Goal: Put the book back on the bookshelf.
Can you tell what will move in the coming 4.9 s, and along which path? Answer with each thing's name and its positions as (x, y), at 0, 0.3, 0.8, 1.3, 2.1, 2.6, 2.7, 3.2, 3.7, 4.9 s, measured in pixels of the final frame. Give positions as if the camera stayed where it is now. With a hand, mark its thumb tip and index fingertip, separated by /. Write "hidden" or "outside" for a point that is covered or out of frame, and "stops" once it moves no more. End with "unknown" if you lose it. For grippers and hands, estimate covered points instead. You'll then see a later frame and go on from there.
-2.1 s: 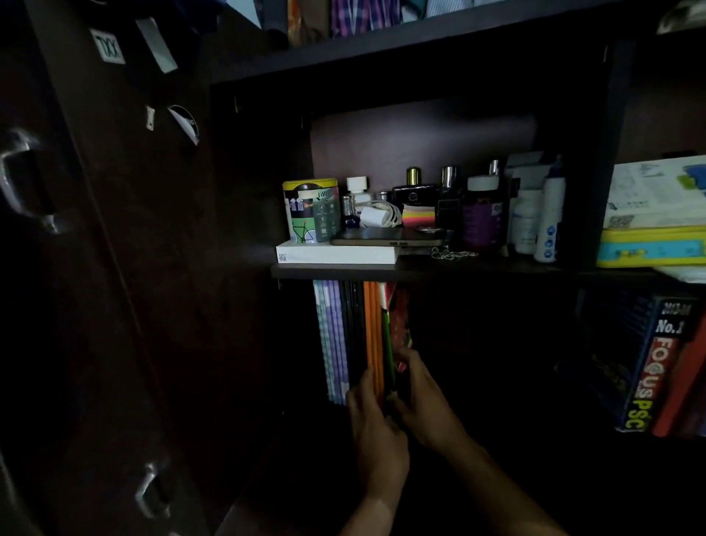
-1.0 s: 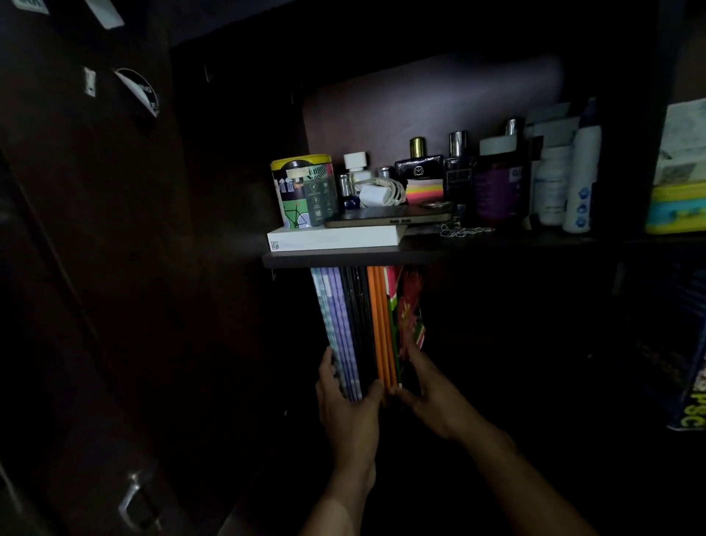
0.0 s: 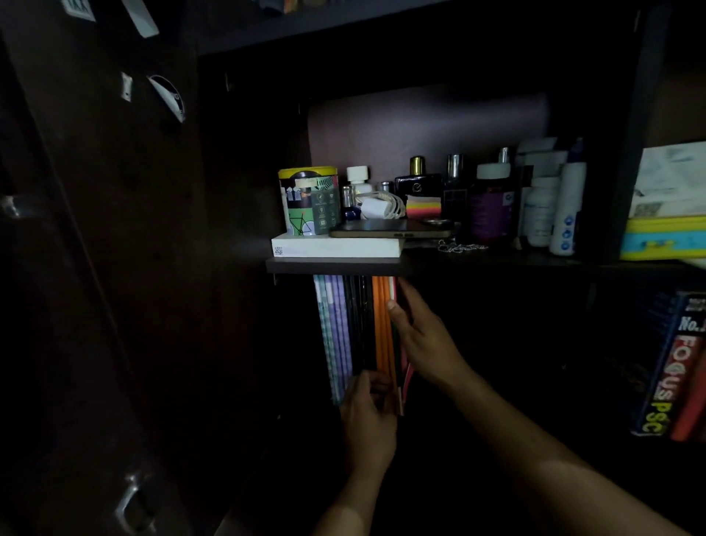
green notebook with pink flower cover: (403, 348) (403, 348) (402, 353) (517, 408) stops
white and red grammar book: hidden hidden hidden hidden hidden hidden hidden outside outside (463, 513)
maroon hardcover book: hidden hidden hidden hidden hidden hidden hidden outside (260, 511) (274, 373)
left hand: (391, 395)/(391, 387) (384, 379)/(377, 376) (386, 392)/(360, 334) (448, 468)/(446, 410) unknown
right hand: (389, 301)/(390, 272) (385, 302)/(386, 272) (383, 302)/(385, 271) (452, 416)/(470, 343) unknown

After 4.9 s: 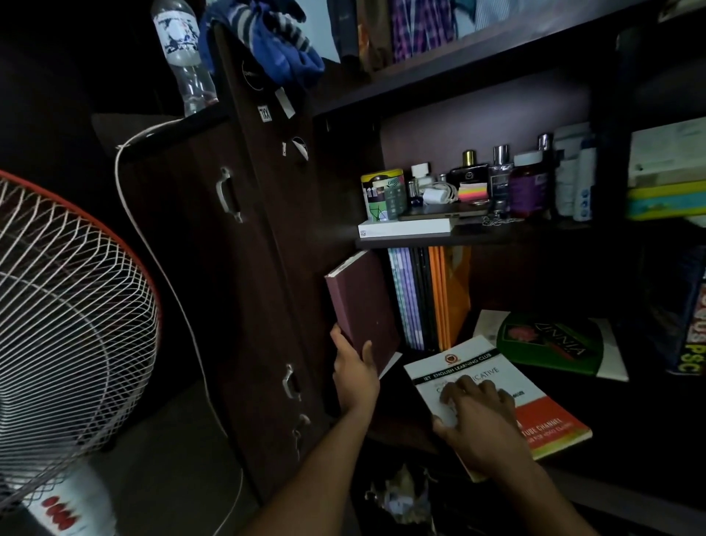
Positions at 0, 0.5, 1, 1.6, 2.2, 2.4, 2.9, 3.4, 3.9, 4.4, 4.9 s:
white and red grammar book: (494, 403) (499, 401) (505, 394) (513, 406) (480, 405) (474, 393) (401, 333) (372, 321) (377, 298) (382, 283) (389, 274)
maroon hardcover book: (364, 312) (369, 302) (372, 274) (378, 295) (378, 295) (378, 295) (378, 295) (378, 295) (378, 295) (378, 295) (376, 279)
left hand: (365, 340)/(335, 325) (380, 335)/(362, 304) (393, 313)/(383, 277) (425, 365)/(412, 338) (429, 373)/(414, 336) (415, 355)/(399, 335) (397, 367)/(388, 349) (363, 357)/(352, 341) (384, 326)/(371, 317) (384, 326)/(383, 305) (393, 329)/(374, 291)
right hand: (429, 413)/(438, 392) (428, 412)/(438, 390) (428, 412)/(439, 390) (429, 416)/(441, 391) (441, 397)/(449, 391) (466, 388)/(475, 398) (430, 412)/(439, 366) (428, 413)/(439, 380) (425, 411)/(438, 378) (432, 328)/(451, 294) (412, 317)/(442, 279)

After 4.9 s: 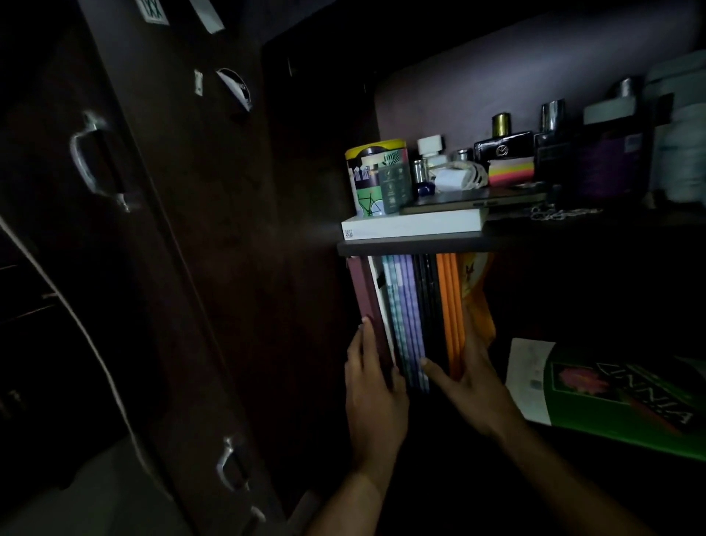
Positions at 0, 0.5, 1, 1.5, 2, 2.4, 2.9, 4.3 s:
green notebook with pink flower cover: (612, 396) (612, 396) (612, 396) (612, 396) (612, 396) (612, 396) (607, 412) (485, 321)
white and red grammar book: (382, 309) (374, 292) (378, 304) stops
bunch of lilac, black and orange notebooks: (427, 318) (422, 316) (417, 320) (416, 315) (416, 307) (420, 323) stops
left hand: (394, 370)/(365, 317) (409, 377)/(379, 315) (419, 382)/(389, 315) (423, 378)/(385, 318) (427, 373)/(408, 318) (405, 344)/(405, 265) (548, 470)/(534, 418) (521, 375)/(482, 328)
right hand: (421, 358)/(465, 300) (425, 305)/(476, 257) (446, 306)/(470, 285) (447, 320)/(476, 285) (421, 364)/(449, 304) (464, 369)/(473, 327) (598, 475)/(588, 450) (502, 382)/(495, 329)

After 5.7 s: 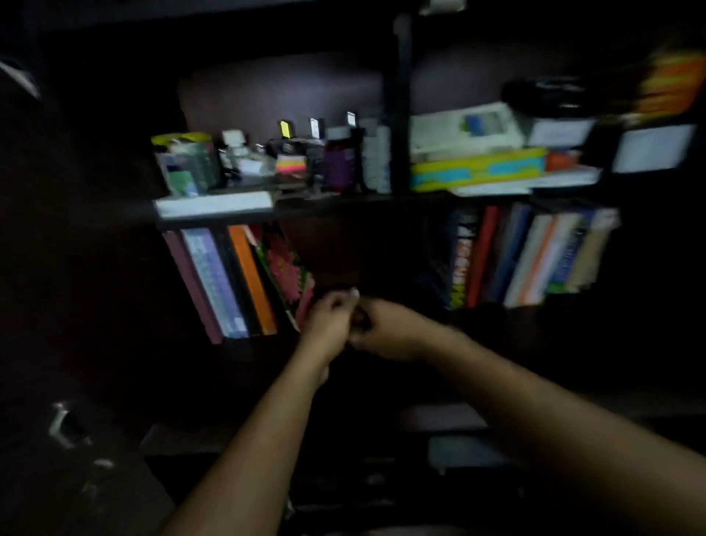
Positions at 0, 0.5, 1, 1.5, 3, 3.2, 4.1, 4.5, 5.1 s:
left hand: (358, 289)/(361, 302) outside unknown
right hand: (346, 338)/(340, 311) outside unknown

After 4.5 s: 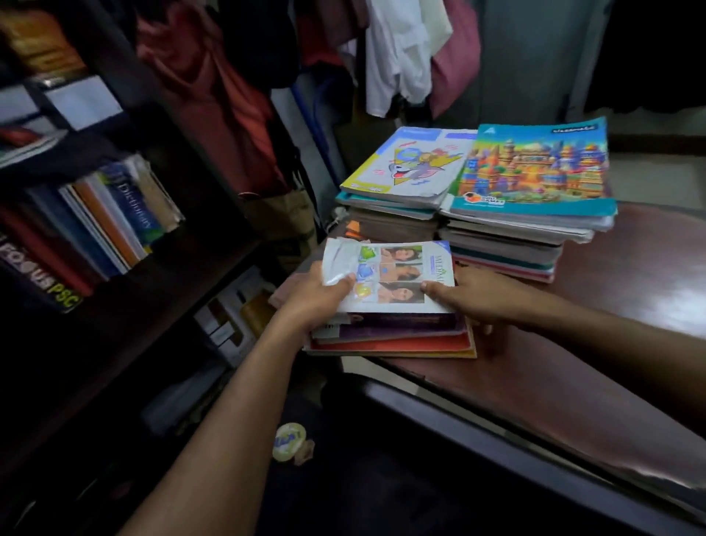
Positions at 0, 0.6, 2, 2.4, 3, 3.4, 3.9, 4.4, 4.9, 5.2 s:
thick white book with purple spine: (389, 282) (390, 270) (142, 226) (139, 215) (96, 243) (82, 245) (65, 256) (57, 246) (44, 251) (45, 249)
bunch of books with Focus PSC guide: (50, 254) (50, 254) (50, 254) (40, 255) (63, 248) (63, 247) (44, 259) (29, 268) stops
left hand: (362, 271)/(341, 264) (371, 275)/(355, 265) (170, 283)/(130, 234) (52, 279)/outside (95, 266)/(86, 236) (95, 266)/(77, 236) (75, 271)/(54, 246) (72, 269)/(32, 240) (37, 287)/outside (22, 277)/outside
right hand: (421, 282)/(436, 294) (421, 247)/(432, 256) (144, 270)/(161, 225) (147, 246)/(158, 209) (101, 270)/(126, 232) (94, 271)/(108, 232) (79, 283)/(92, 242) (60, 279)/(76, 234) (75, 286)/(64, 243) (75, 285)/(54, 245)

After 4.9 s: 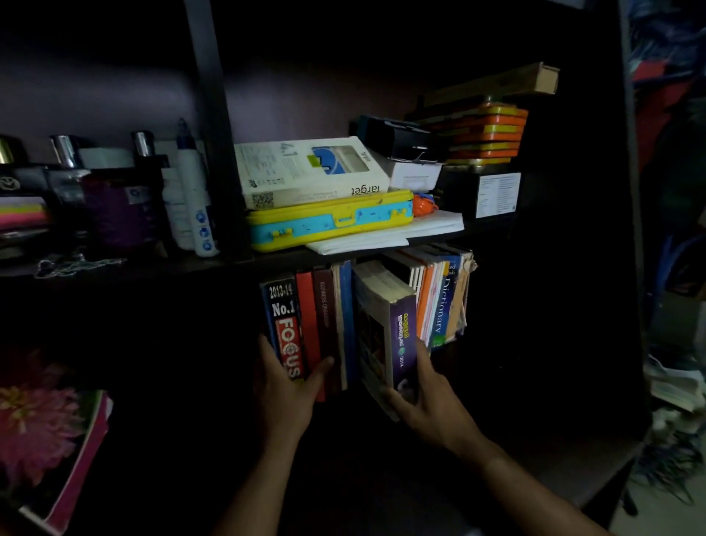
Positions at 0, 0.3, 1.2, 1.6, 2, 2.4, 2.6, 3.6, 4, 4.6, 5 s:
thick white book with purple spine: (386, 334) (387, 330) (388, 320) (380, 312) stops
bunch of books with Focus PSC guide: (311, 329) (317, 334) (327, 332) (328, 328) (333, 329) (331, 326) (329, 326) (333, 320) (332, 327) (366, 357) (366, 357)
left hand: (330, 359)/(257, 333) (336, 348)/(262, 325) (325, 334)/(259, 328) (326, 335)/(268, 332) (337, 344)/(273, 331) (342, 357)/(283, 334) (339, 355)/(284, 336) (357, 362)/(282, 322) (349, 383)/(277, 337) outside/(697, 534) outside
right hand: (380, 385)/(403, 331) (375, 381)/(392, 328) (376, 385)/(385, 361) (362, 401)/(369, 338) (362, 399)/(371, 338) (388, 369)/(428, 314) (381, 360)/(440, 316) (357, 386)/(359, 330) (369, 411)/(367, 351) outside outside

